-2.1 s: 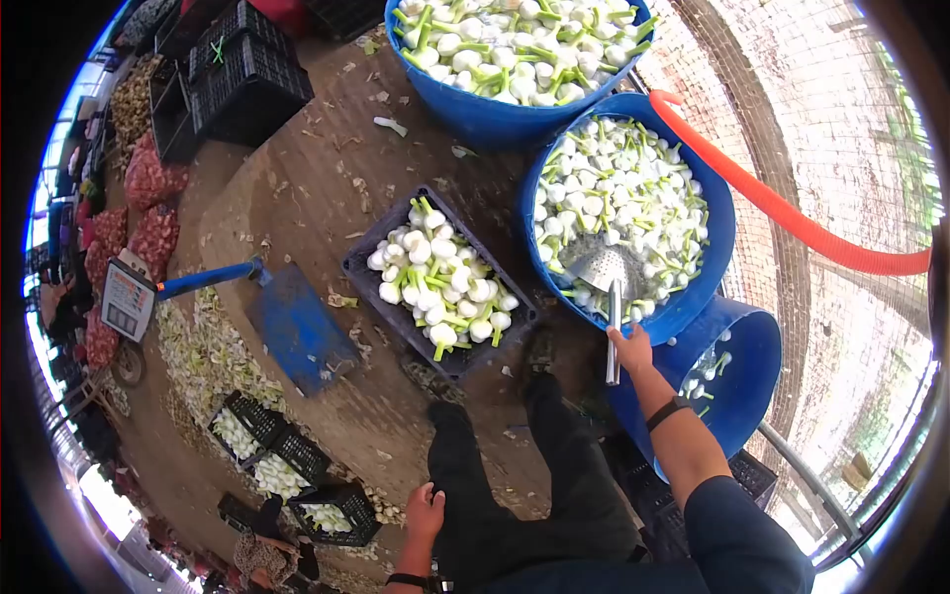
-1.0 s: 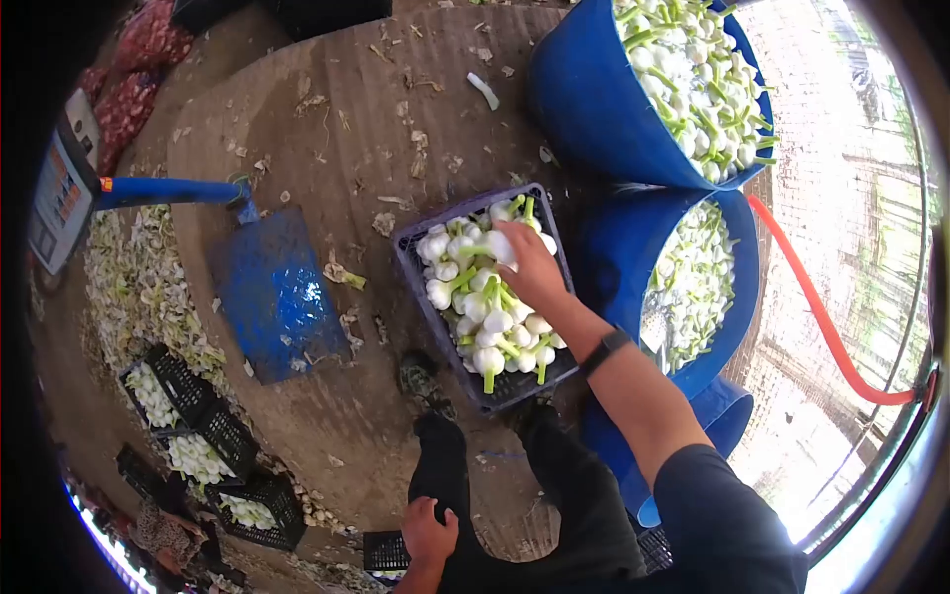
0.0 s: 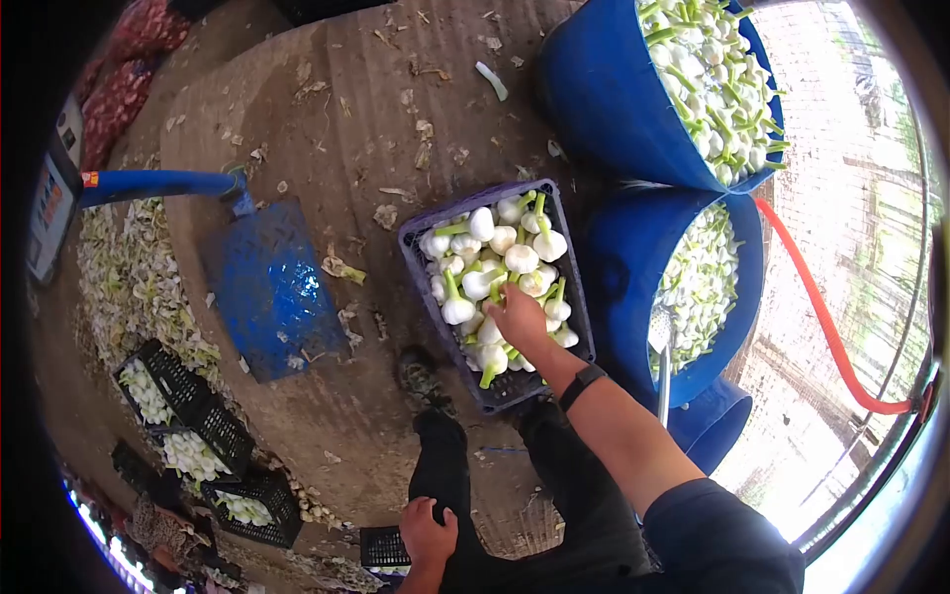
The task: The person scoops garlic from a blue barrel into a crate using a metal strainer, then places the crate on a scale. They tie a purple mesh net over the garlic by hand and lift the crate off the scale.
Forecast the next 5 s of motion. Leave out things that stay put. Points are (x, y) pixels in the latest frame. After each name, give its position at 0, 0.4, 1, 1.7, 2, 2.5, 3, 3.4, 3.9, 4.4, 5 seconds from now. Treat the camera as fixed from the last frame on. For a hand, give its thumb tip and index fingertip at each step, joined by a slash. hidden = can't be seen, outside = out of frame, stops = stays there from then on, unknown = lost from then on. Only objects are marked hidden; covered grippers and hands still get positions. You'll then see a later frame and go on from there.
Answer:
white garlic bulb with green stem: hidden (541, 299) (527, 297) (488, 276) (466, 255) (437, 259) stops
white garlic bulb with green stem: (493, 358) (493, 358) (493, 358) (493, 358) (493, 358) (493, 358) (493, 358) (493, 358) (493, 358) (493, 358) (519, 389)
left hand: (446, 512)/(432, 502) (451, 511)/(436, 501) (451, 510)/(437, 501) (452, 511)/(437, 502) (445, 510)/(430, 500) (479, 356)/(474, 332) (484, 325)/(480, 308) (482, 331)/(485, 309) (491, 326)/(496, 307) (481, 331)/(485, 313) (512, 389)/(515, 385)
right hand: (490, 309)/(502, 296) (549, 329)/(551, 321) (549, 323)/(550, 318) (508, 305)/(514, 298) (489, 287)/(493, 281) (489, 295)/(482, 278) (498, 298)/(494, 283) (534, 256)/(534, 229) (526, 299)/(532, 290) (558, 329)/(566, 309) (551, 384)/(558, 374)

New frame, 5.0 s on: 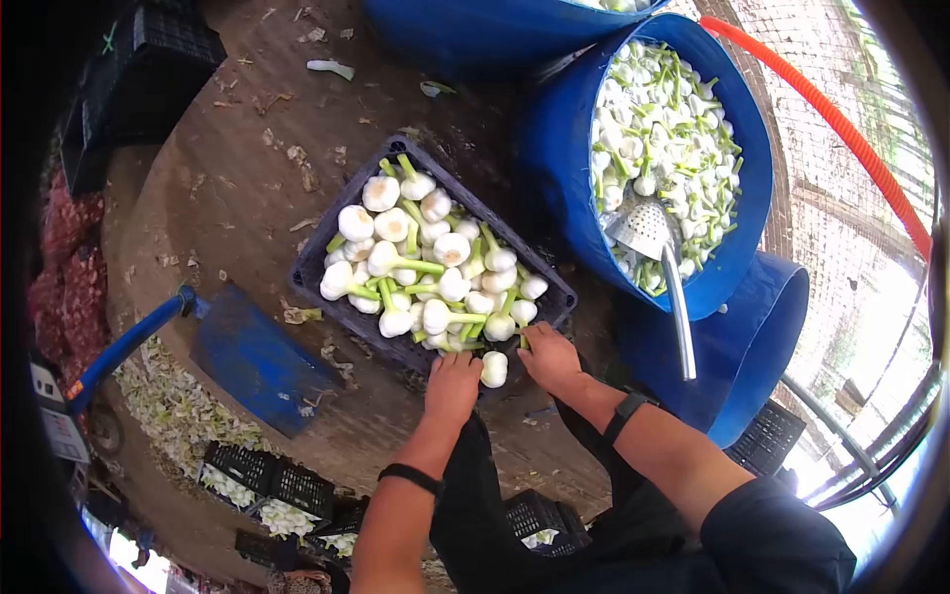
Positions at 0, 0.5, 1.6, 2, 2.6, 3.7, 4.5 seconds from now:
purple plastic crate of garlic: (430, 267) (430, 267) (438, 267) (435, 355) (278, 426) (238, 409) (238, 409)
white garlic bulb with green stem: (493, 368) (477, 350) hidden hidden hidden hidden hidden
left hand: (474, 376)/(475, 371) (460, 377)/(453, 363) (333, 234)/(326, 224) (308, 377)/(299, 371) (240, 491)/(236, 489) (183, 436)/(173, 437) (186, 468)/(193, 467)
right hand: (520, 354)/(526, 338) (515, 362)/(514, 357) (525, 338)/(533, 335) (564, 390)/(564, 378) (324, 399)/(343, 381) (319, 372)/(327, 361) (331, 393)/(340, 381)

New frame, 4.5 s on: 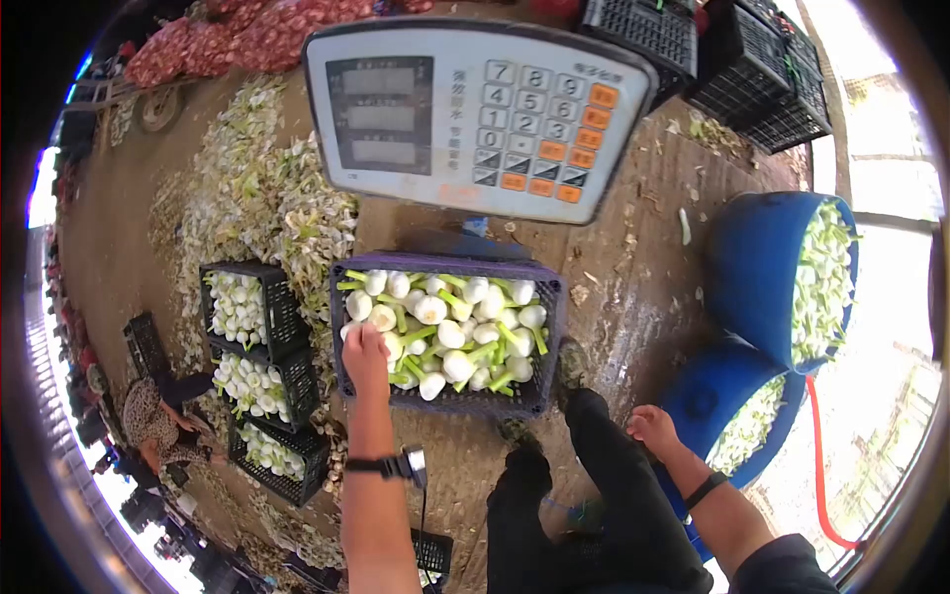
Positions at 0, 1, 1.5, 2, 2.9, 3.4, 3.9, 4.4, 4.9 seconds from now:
white garlic bulb with green stem: hidden hidden hidden hidden (766, 266) (803, 267) (811, 298) (555, 394) (514, 373)
white garlic bulb with green stem: hidden hidden hidden hidden hidden (804, 276) (812, 318) (579, 435) (547, 417)
left hand: (370, 326)/(375, 332) (488, 571)/(479, 564) (488, 576)/(474, 570) (515, 559)/(496, 540) (599, 509)/(588, 512) (620, 486)/(617, 488) (645, 489)/(632, 486) (487, 537)/(474, 532) (444, 560)/(444, 558)
right hand: (635, 420)/(633, 416) (655, 573)/(651, 575) (647, 579)/(644, 576) (684, 563)/(679, 564) (783, 255)/(779, 260) (813, 272)/(818, 263) (821, 298)/(814, 295) (566, 414)/(564, 376) (524, 403)/(537, 399)

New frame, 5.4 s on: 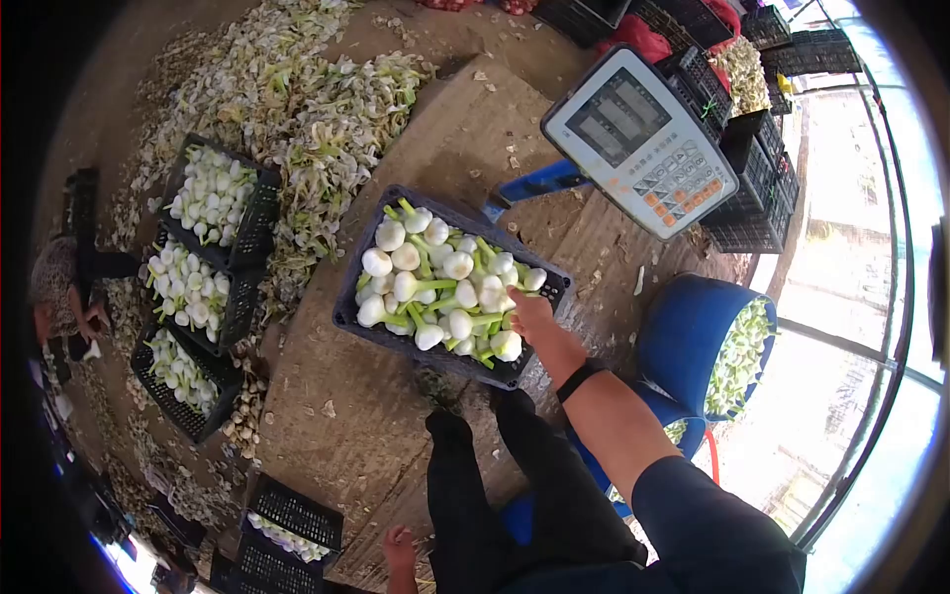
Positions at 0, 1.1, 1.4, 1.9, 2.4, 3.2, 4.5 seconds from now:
white garlic bulb with green stem: (505, 301) (492, 298) (491, 293) (491, 288) (492, 292) (493, 290) hidden
left hand: (407, 531)/(402, 526) (423, 521)/(419, 518) (430, 515)/(427, 512) (424, 512)/(421, 509) (420, 511)/(421, 504) (409, 479)/(405, 474) (391, 521)/(387, 515)
right hand: (507, 290)/(512, 303) (496, 293)/(504, 281) (495, 302)/(503, 282) (504, 292)/(511, 266) (491, 301)/(499, 278) (556, 398)/(559, 388) outside

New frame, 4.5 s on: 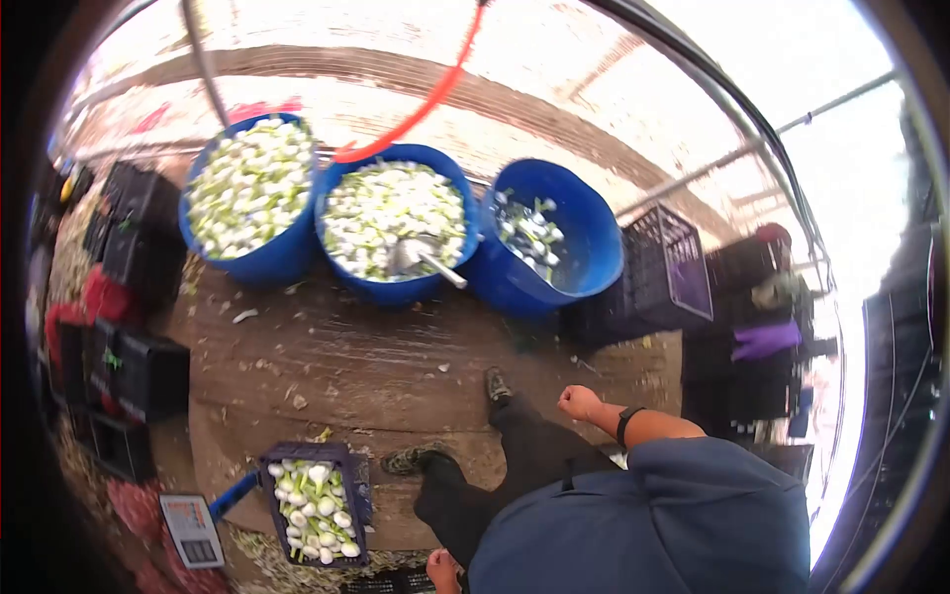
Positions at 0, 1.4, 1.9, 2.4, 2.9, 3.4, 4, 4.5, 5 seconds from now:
blue plastic string: hidden (524, 317) (524, 317) (523, 317) (530, 316) (568, 308) (602, 315) (600, 312) (598, 248)
bundle of green and blue strings: (534, 339) (512, 336) (532, 350) (522, 339) (530, 350) (520, 354) stops
left hand: (444, 550)/(445, 548) (496, 420)/(486, 416) (496, 421)/(486, 420) (490, 420)/(481, 418) (490, 425)/(480, 424) (501, 448)/(492, 443) (506, 455)/(497, 449) (544, 418)/(532, 407) (484, 444)/(477, 446)
right hand: (561, 403)/(563, 405) (529, 339)/(527, 337) (544, 362)/(547, 358) (526, 348)/(526, 344) (539, 345)/(540, 343) (579, 343)/(579, 344) (603, 352)/(602, 353) (604, 355)/(604, 359) (614, 247)/(615, 249)

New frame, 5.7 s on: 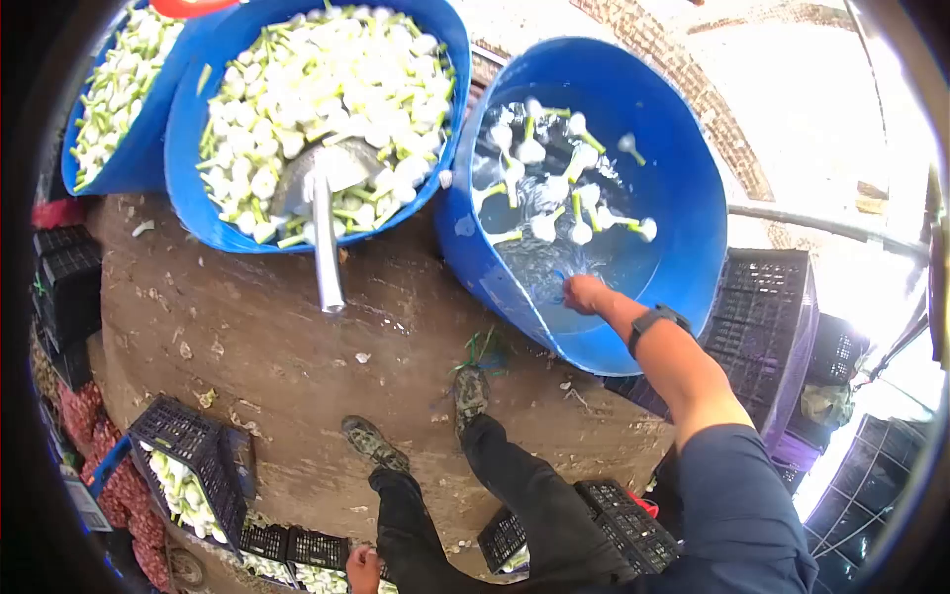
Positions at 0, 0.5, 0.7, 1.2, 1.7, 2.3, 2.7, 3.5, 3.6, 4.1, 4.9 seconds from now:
blue plastic string: (568, 276) (540, 465) (458, 516) (349, 562) (251, 525) (211, 444) (215, 445) (206, 472) (205, 478) (208, 472) hidden
purple mesh net: hidden hidden hidden hidden hidden (235, 499) (233, 501) (230, 510) (228, 510) (232, 510) (216, 516)
left hand: (369, 550)/(372, 548) (517, 475)/(539, 449) (432, 524)/(445, 506) (369, 592)/(372, 584) (248, 577)/(253, 570) (226, 537)/(227, 528) (232, 548)/(232, 547) (239, 548)/(236, 546) (238, 548)/(235, 546) (241, 547)/(238, 543) (219, 565)/(218, 562)
right hand: (569, 301)/(572, 299) (552, 534)/(555, 528) (531, 560)/(537, 558) (355, 573)/(360, 575) (225, 510)/(232, 510) (190, 435)/(192, 436) (193, 435)/(194, 439) (180, 460)/(189, 464) (178, 465)/(186, 467) (184, 467)/(190, 461) (186, 457)/(191, 451)

